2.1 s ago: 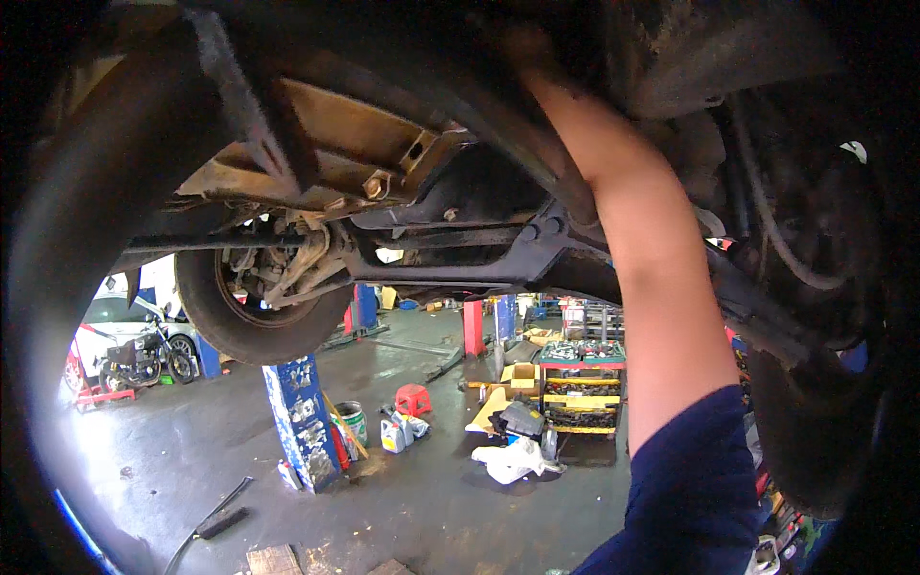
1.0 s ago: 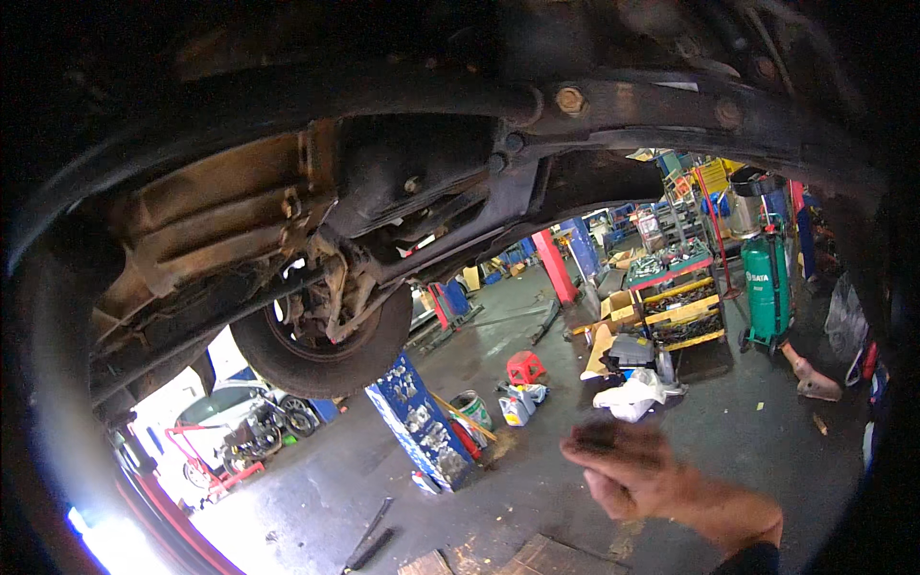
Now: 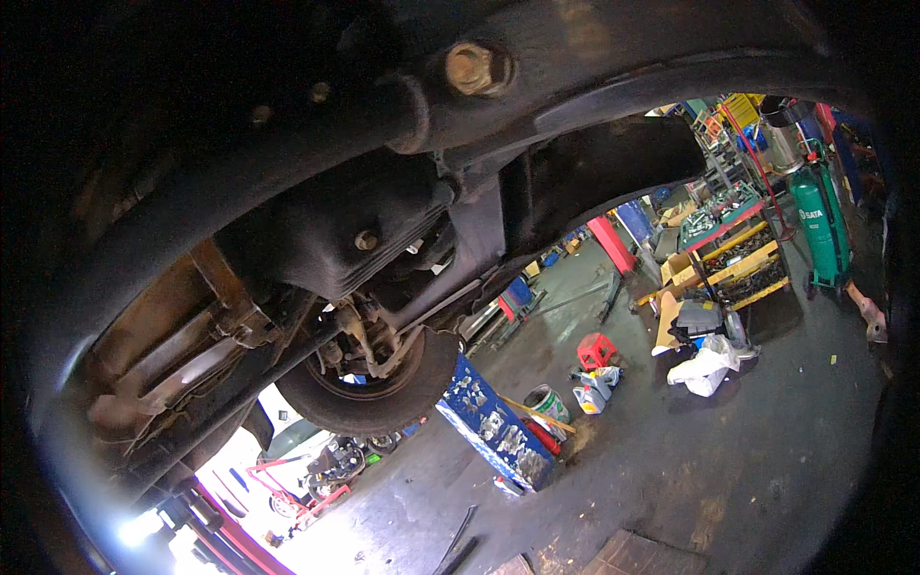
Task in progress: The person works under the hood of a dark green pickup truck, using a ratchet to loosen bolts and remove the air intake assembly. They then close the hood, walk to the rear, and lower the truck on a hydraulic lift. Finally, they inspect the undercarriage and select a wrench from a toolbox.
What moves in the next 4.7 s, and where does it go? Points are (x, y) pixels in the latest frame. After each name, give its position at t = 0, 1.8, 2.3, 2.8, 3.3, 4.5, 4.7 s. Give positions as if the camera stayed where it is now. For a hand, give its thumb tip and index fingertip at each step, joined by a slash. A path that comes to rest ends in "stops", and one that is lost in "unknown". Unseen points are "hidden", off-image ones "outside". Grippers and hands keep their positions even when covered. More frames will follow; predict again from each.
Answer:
left hand: outside (623, 559)/(621, 567) (664, 479)/(663, 486) (689, 351)/(692, 359) (700, 347)/(701, 349) (718, 208)/(720, 212) (727, 206)/(729, 209)
right hand: outside (790, 537)/(788, 546) (816, 423)/(814, 433) (792, 312)/(795, 321) (811, 294)/(814, 299) (795, 224)/(796, 231) (791, 225)/(793, 233)

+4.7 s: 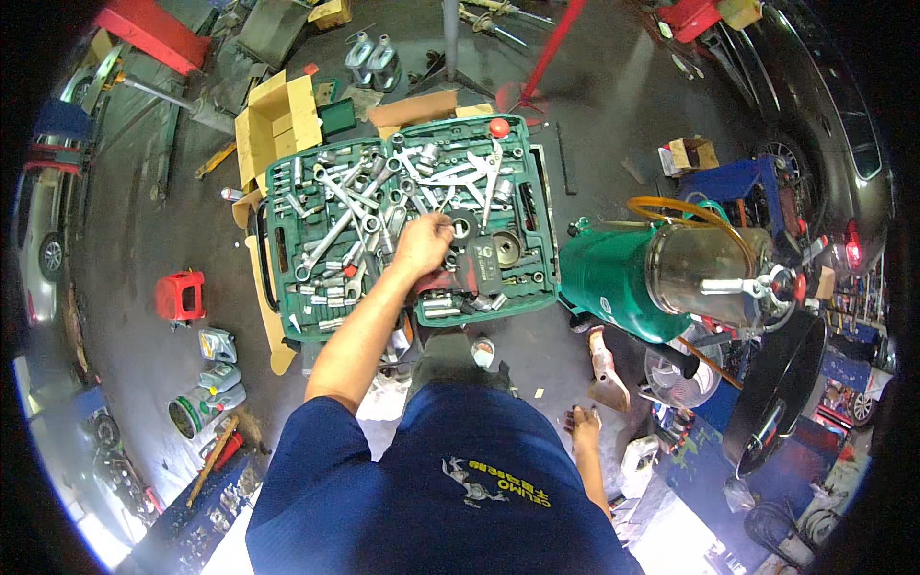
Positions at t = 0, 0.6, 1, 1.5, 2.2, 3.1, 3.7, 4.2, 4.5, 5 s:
long silver offset ring wrench: (428, 219) (428, 219) (428, 219) (428, 219) (428, 219) (428, 219) (400, 204) (422, 339) (419, 430) (441, 471)
round black part with silver center ring: (460, 227) (460, 227) (458, 226) (386, 209) (320, 228) (336, 239) stops
left hand: (448, 230)/(446, 222) (433, 222)/(431, 213) (444, 218)/(440, 200) (380, 207)/(369, 193) (315, 228)/(301, 224) (423, 247)/(417, 243) (378, 166)/(376, 169) (396, 307)/(397, 307) (403, 426)/(404, 422) (458, 523)/(458, 519)
right hand: (577, 408)/(571, 410) (579, 401)/(572, 402) (570, 420)/(563, 422) (573, 411)/(566, 414) (573, 416)/(567, 421) (572, 402)/(566, 406) (572, 395)/(566, 398) (510, 344)/(506, 338) (435, 426)/(444, 429) (454, 470)/(460, 473)

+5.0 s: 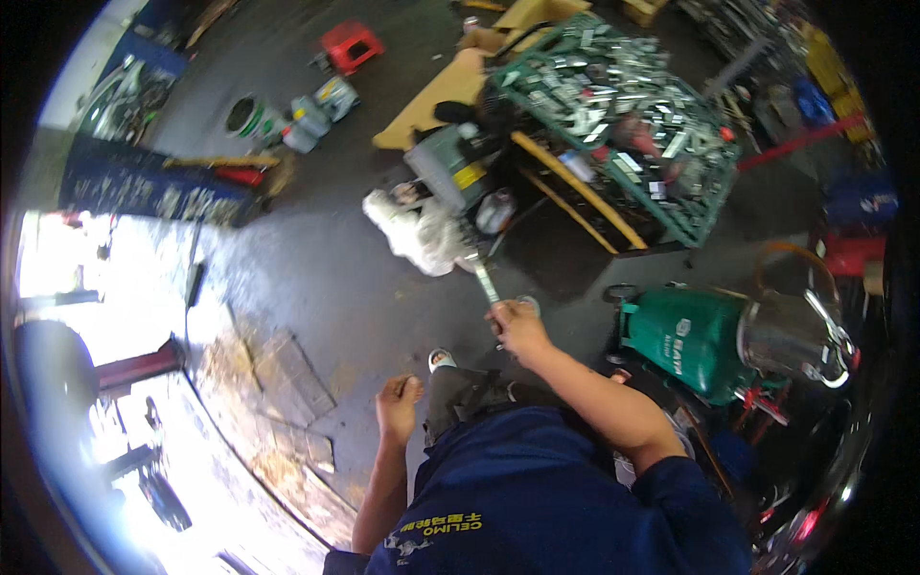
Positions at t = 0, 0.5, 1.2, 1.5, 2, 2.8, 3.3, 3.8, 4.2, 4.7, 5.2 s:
long silver offset ring wrench: (489, 290) (390, 382) (342, 408) (340, 457) (311, 479) (259, 503) (223, 517) outside outside outside hidden
left hand: (414, 380)/(415, 378) (338, 476)/(339, 476) (346, 508)/(350, 510) (301, 510)/(305, 512) (285, 523)/(288, 523) (169, 542)/(167, 539) (168, 573)/outside (152, 563)/(144, 560) outside outside outside
right hand: (494, 306)/(490, 319) (405, 386)/(404, 396) (358, 407)/(361, 414) (353, 459)/(354, 462) (322, 482)/(321, 480) (261, 481)/(262, 474) (250, 519)/(249, 514) outside outside outside unknown

